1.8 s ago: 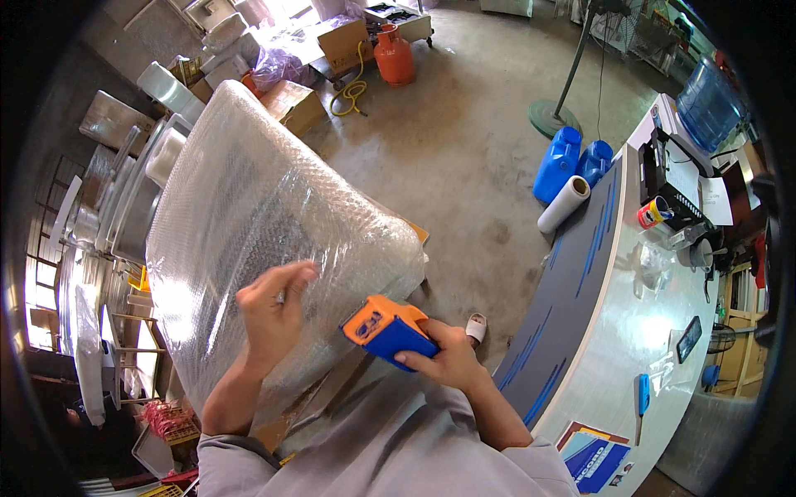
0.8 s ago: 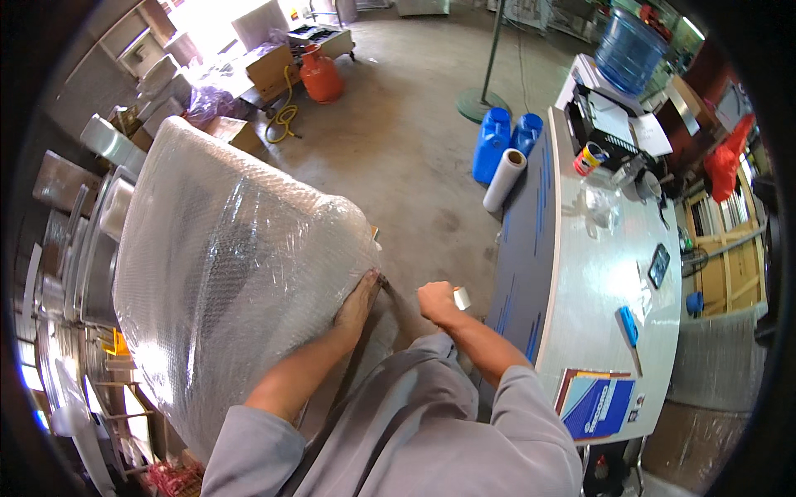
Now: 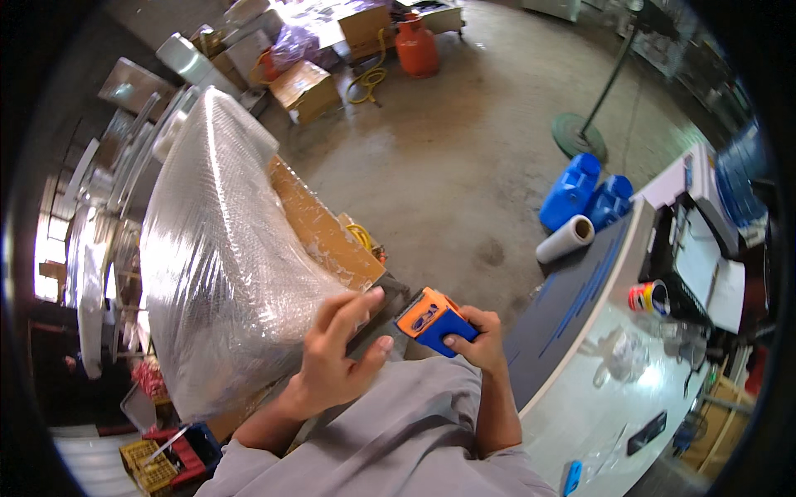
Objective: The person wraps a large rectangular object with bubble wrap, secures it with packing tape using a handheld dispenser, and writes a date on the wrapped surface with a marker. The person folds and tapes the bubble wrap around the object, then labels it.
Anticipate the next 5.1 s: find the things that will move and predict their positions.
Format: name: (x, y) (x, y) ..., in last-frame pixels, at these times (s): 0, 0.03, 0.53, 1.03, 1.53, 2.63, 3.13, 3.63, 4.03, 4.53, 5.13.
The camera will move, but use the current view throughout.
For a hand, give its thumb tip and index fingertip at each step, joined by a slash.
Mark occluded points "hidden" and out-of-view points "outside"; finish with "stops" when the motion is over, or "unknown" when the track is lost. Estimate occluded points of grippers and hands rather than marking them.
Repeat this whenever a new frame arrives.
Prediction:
blue and orange tape dispenser: (435, 323) (433, 317) (298, 228) (329, 283) (362, 282) (366, 255) (358, 267) (489, 234) (512, 207) (482, 155) (404, 88)
bubble wrap sheet around large rectangular object: (224, 261) (224, 261) (224, 261) (224, 261) (232, 259) (234, 264) (236, 272) (237, 270) (231, 270) (206, 146) (210, 216)
left hand: (385, 338)/(375, 293) (382, 328)/(370, 280) (232, 234)/(241, 237) (229, 321)/(211, 319) (367, 292)/(331, 275) (367, 315)/(343, 299) (372, 321)/(351, 310) (380, 325)/(362, 323) (385, 342)/(373, 341) (296, 103)/(286, 106) (181, 156)/(169, 174)
right hand: (439, 339)/(447, 323) (437, 335)/(445, 315) (329, 244)/(337, 212) (331, 276)/(341, 277) (359, 283)/(365, 283) (366, 288)/(356, 285) (360, 291)/(357, 290) (477, 238)/(480, 229) (499, 206)/(516, 201) (476, 155)/(491, 167) (396, 87)/(405, 91)

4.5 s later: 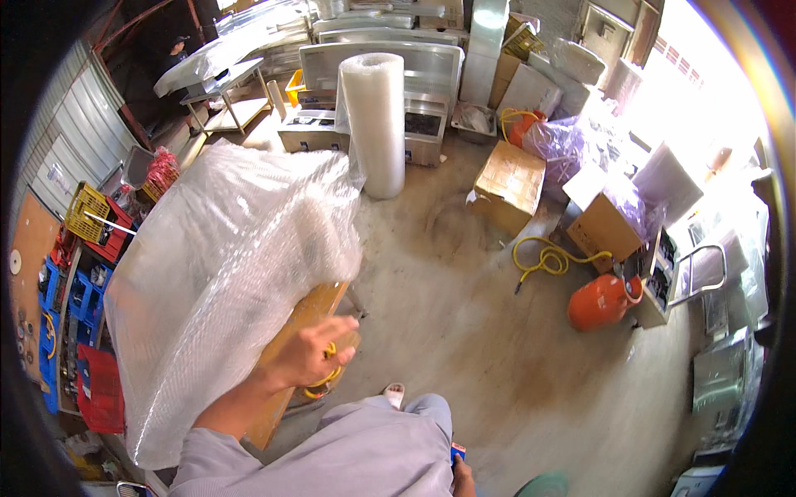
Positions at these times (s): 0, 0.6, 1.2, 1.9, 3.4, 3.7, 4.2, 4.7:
blue and orange tape dispenser: (458, 454) (528, 336) (452, 214) (299, 142) (241, 192) (257, 210) (265, 203) (303, 199)
bubble wrap sheet around large rectangular object: (224, 273) (229, 253) (216, 247) (212, 254) (209, 246) (208, 237) (210, 253) (213, 271)
left hand: (346, 353)/(347, 327) (266, 169)/(247, 163) (229, 154)/(209, 152) (246, 180)/(245, 200) (234, 197)/(238, 211) (253, 191)/(245, 202) (250, 214)/(234, 206) (263, 226)/(248, 221)
right hand: (453, 450)/(448, 462) (527, 326)/(526, 336) (447, 208)/(452, 217) (298, 139)/(303, 146) (237, 186)/(250, 199) (251, 203)/(265, 215) (258, 202)/(272, 204) (299, 199)/(302, 199)

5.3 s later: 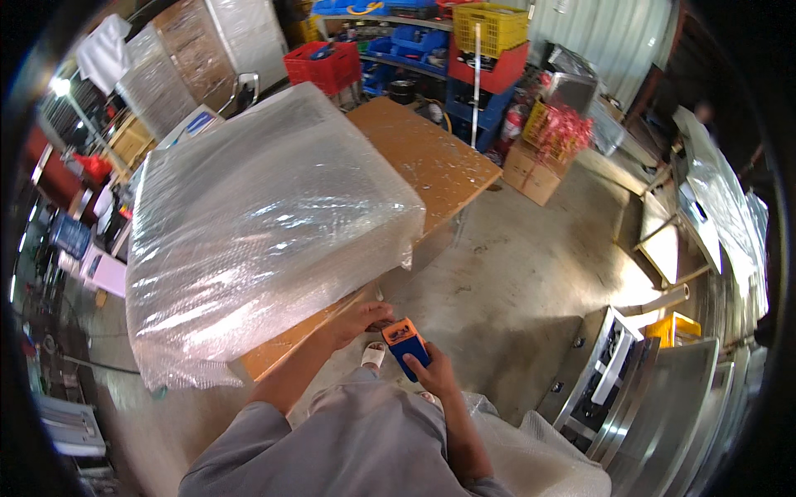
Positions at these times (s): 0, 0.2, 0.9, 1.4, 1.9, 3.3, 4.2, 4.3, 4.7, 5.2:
blue and orange tape dispenser: (407, 348) (383, 337) (333, 303) (338, 304) (345, 311) (378, 365) (286, 327) (279, 317) (277, 318) (302, 345)
bubble wrap sheet around large rectangular object: (267, 224) (267, 224) (267, 224) (259, 227) (263, 228) (271, 230) (247, 238) (246, 234) stops
left hand: (388, 312)/(393, 309) (363, 308)/(368, 307) (283, 252)/(267, 235) (287, 306)/(292, 299) (295, 315)/(300, 311) (335, 298)/(327, 310) (246, 340)/(256, 334) (245, 339)/(256, 333) (253, 342)/(261, 336) (256, 343)/(263, 341)
right hand: (404, 357)/(417, 348) (381, 351)/(397, 329) (330, 307)/(337, 308) (335, 309)/(342, 311) (341, 315)/(348, 321) (369, 361)/(391, 362) (285, 321)/(301, 337) (277, 313)/(294, 329) (263, 300)/(283, 318) (291, 331)/(310, 351)

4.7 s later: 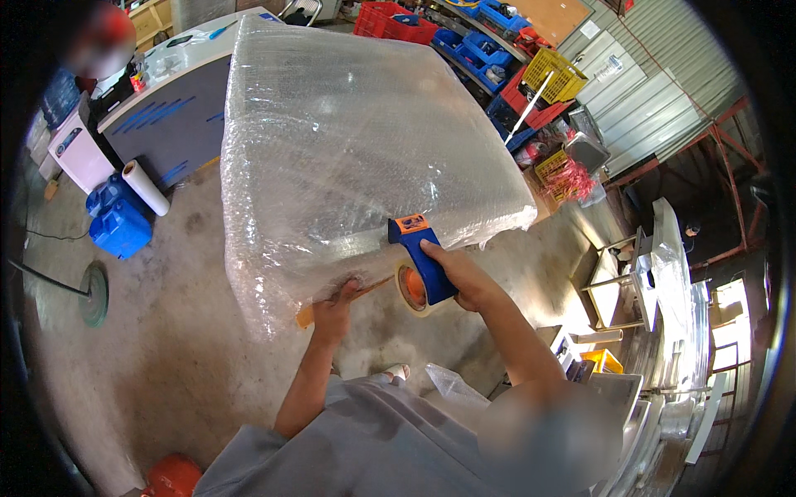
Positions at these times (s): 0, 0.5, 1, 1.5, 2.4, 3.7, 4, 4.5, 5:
blue and orange tape dispenser: (422, 262) (420, 295) (380, 301) (367, 305) (384, 342) (353, 312) (352, 321) (330, 316) (321, 310)
left hand: (354, 282)/(353, 277) (357, 285)/(354, 283) (339, 279)/(335, 271) (331, 280)/(327, 273) (302, 288)/(308, 288) (307, 293)/(316, 289) (304, 293)/(311, 288) (294, 292)/(288, 287) (294, 279)/(286, 275)
right hand: (423, 241)/(414, 263) (425, 279)/(415, 302) (384, 297)/(378, 312) (368, 296)/(366, 318) (387, 342)/(386, 352) (359, 303)/(354, 320) (356, 318)/(355, 332) (328, 318)/(333, 316) (319, 307)/(322, 310)

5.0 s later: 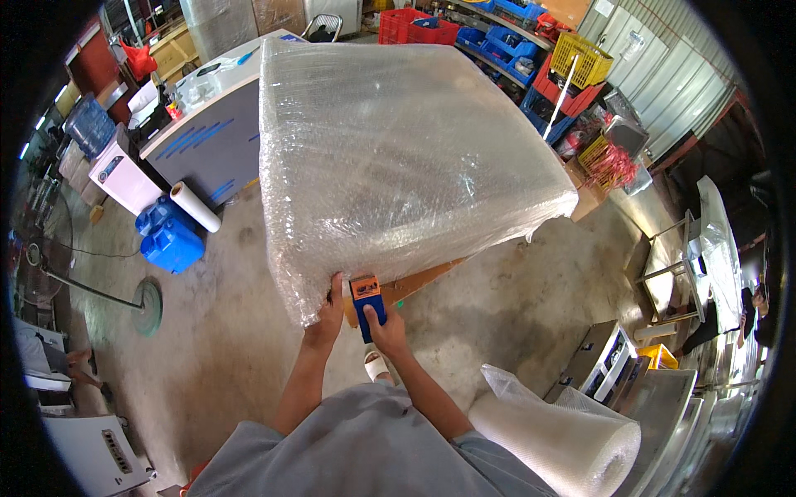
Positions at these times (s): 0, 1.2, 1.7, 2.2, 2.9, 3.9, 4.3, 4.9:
blue and orange tape dispenser: (369, 307) (369, 350) (382, 341) (331, 289) (350, 310) (381, 357) (466, 265) (512, 160)
bubble wrap sheet around large rectangular object: (398, 162) (398, 157) (384, 161) (381, 156) (384, 157) (386, 148) stops
left hand: (340, 276)/(333, 273) (354, 277)/(332, 251) (314, 275)/(314, 271) (305, 275)/(306, 265) (329, 286)/(308, 270) (350, 278)/(326, 253) (351, 326)/(336, 295) (248, 318)/(264, 324)
right hand: (367, 303)/(371, 307) (356, 343)/(379, 348) (379, 341)/(392, 354) (330, 297)/(344, 296) (347, 308)/(356, 306) (373, 353)/(398, 358) (459, 283)/(470, 279) (507, 163)/(520, 170)

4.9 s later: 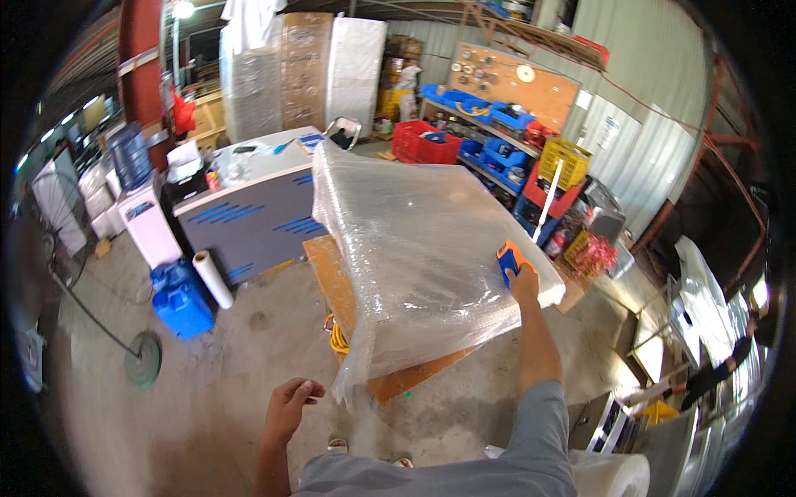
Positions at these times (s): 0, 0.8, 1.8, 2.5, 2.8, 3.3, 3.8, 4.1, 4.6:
left hand: (309, 382)/(321, 390) (349, 357)/(358, 343) (345, 350)/(336, 344) (361, 347)/(353, 327) (357, 345)/(352, 330) (351, 341)/(345, 332) (350, 344)/(344, 332) (349, 334)/(342, 315) (349, 360)/(346, 335)
right hand: (510, 267)/(520, 272) (341, 378)/(361, 371) (341, 367)/(365, 349) (354, 384)/(368, 374) (348, 377)/(359, 368) (332, 366)/(345, 349) (340, 372)/(354, 358) (351, 383)/(368, 372) (337, 380)/(354, 366)

